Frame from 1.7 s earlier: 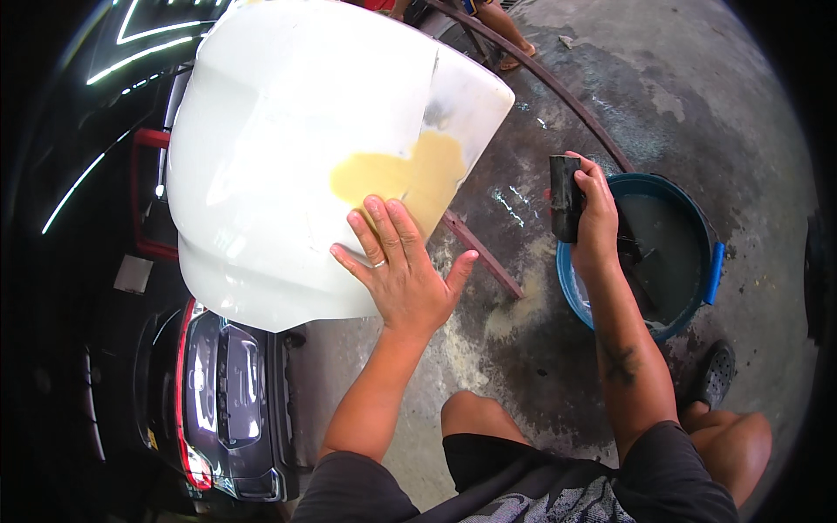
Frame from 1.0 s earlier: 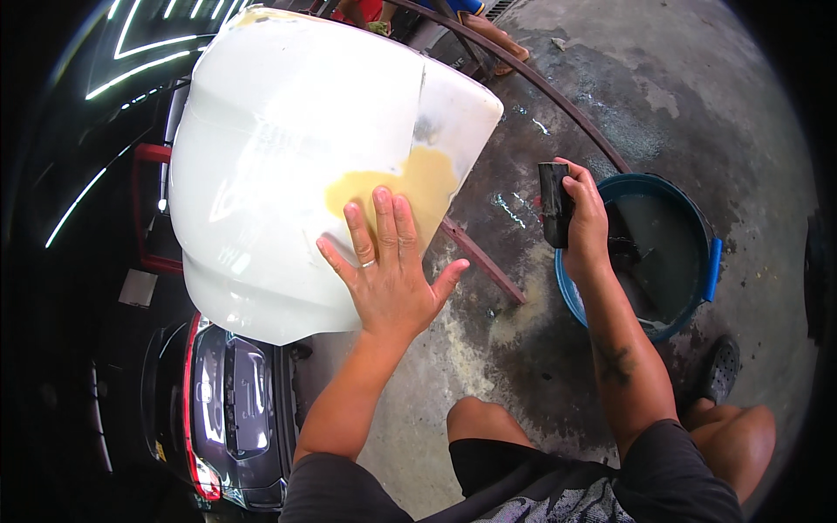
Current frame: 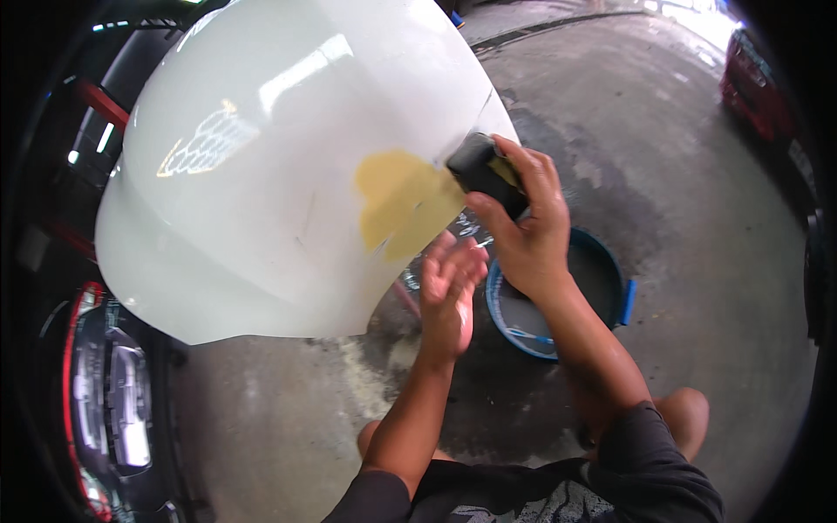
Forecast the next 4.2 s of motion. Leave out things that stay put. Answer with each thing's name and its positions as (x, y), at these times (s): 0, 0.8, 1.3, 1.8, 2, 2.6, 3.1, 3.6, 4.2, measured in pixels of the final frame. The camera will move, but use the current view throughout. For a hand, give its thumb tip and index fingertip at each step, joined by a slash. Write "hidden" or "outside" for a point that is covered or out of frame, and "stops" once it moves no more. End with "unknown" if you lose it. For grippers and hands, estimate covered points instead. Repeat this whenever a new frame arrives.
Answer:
black sanding block: (487, 175) (392, 99) (432, 189) (376, 101) (444, 199) (404, 189) (407, 149) (411, 102) (424, 207)
left hand: (470, 281)/(464, 248) (415, 224)/(409, 178) (416, 227)/(410, 187) (412, 230)/(407, 190) (417, 229)/(410, 188) (413, 231)/(407, 187) (418, 229)/(417, 185) (408, 231)/(411, 189) (415, 233)/(410, 190)
right hand: (473, 199)/(499, 144) (395, 150)/(385, 91) (417, 201)/(404, 151) (387, 155)/(373, 105) (437, 208)/(421, 163) (430, 202)/(410, 153) (581, 310)/(588, 296) (409, 147)/(408, 82) (410, 218)/(394, 167)

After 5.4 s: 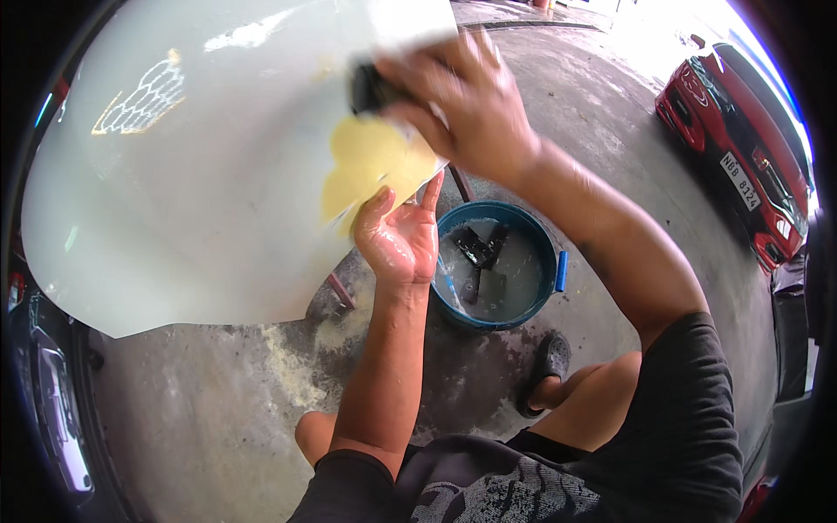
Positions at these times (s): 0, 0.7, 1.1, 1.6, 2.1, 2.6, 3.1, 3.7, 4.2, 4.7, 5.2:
black sanding block: (386, 88) (403, 126) (429, 152) (362, 47) (504, 243) hidden hidden (467, 247) (467, 247) (467, 247) (481, 249)
left hand: (387, 187)/(379, 147) (387, 186)/(378, 146) (388, 189)/(380, 151) (392, 195)/(380, 149) (424, 209)/(418, 176) (490, 293)/(486, 291) (331, 222)/(361, 128) (314, 247)/(325, 165) (331, 274)/(351, 196) (495, 298)/(492, 279) (497, 310)/(495, 302)
right hand: (400, 116)/(379, 69) (398, 139)/(389, 89) (416, 161)/(406, 118) (360, 102)/(353, 45) (520, 253)/(516, 229) (508, 281)/(505, 273) (502, 276)/(500, 265) (504, 278)/(497, 265) (497, 282)/(498, 276) (516, 253)/(510, 237) (512, 264)/(509, 237)

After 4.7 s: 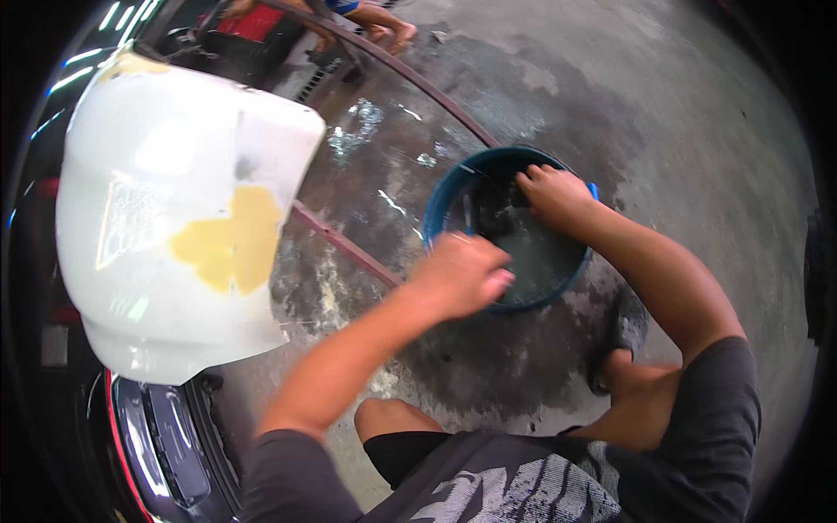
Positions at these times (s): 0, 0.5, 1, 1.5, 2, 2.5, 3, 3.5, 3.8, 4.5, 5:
black sanding block: (497, 203) (503, 208) (500, 208) (500, 212) (528, 205) (564, 205) (593, 194) (540, 263) (529, 216) (553, 195) (470, 175)
blue cloth: hidden hidden hidden hidden (510, 242) (448, 175) (427, 160) (332, 105) (336, 90) (242, 85) (287, 27)
left hand: (501, 279)/(499, 254) (547, 270)/(547, 260) (531, 267)/(533, 266) (525, 263)/(526, 248) (516, 246)/(512, 255) (429, 179)/(451, 197) (367, 183)/(381, 170) (230, 124)/(294, 112) (202, 120)/(276, 106) (117, 138)/(206, 107) (206, 66)/(255, 48)
right hand: (538, 206)/(526, 187) (530, 224)/(517, 191) (531, 210)/(524, 197) (521, 222)/(513, 200) (519, 190)/(526, 167) (570, 127)/(546, 154) (576, 116)/(577, 135) (552, 180)/(518, 221) (538, 135)/(533, 163) (572, 122)/(566, 149) (457, 57)/(444, 86)

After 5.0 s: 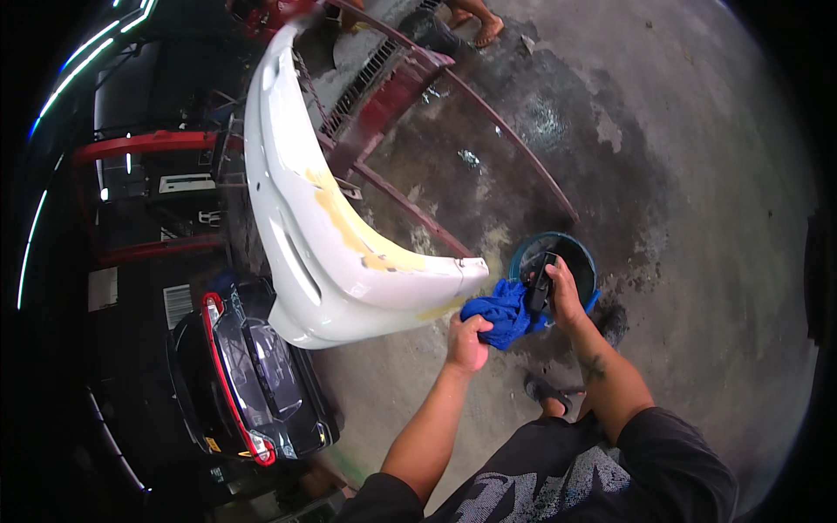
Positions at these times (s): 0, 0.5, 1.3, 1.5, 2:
black sanding block: (541, 282) (599, 275) (486, 277) (453, 278) (281, 282)
blue cloth: (504, 312) (506, 311) (421, 291) (380, 297) (299, 324)
left hand: (485, 327)/(491, 308) (475, 337)/(482, 318) (412, 334)/(362, 288) (357, 340)/(330, 288) (281, 327)/(296, 300)
right hand: (549, 267)/(541, 260) (623, 257)/(606, 257) (465, 255)/(435, 236) (419, 254)/(402, 240) (275, 286)/(287, 270)

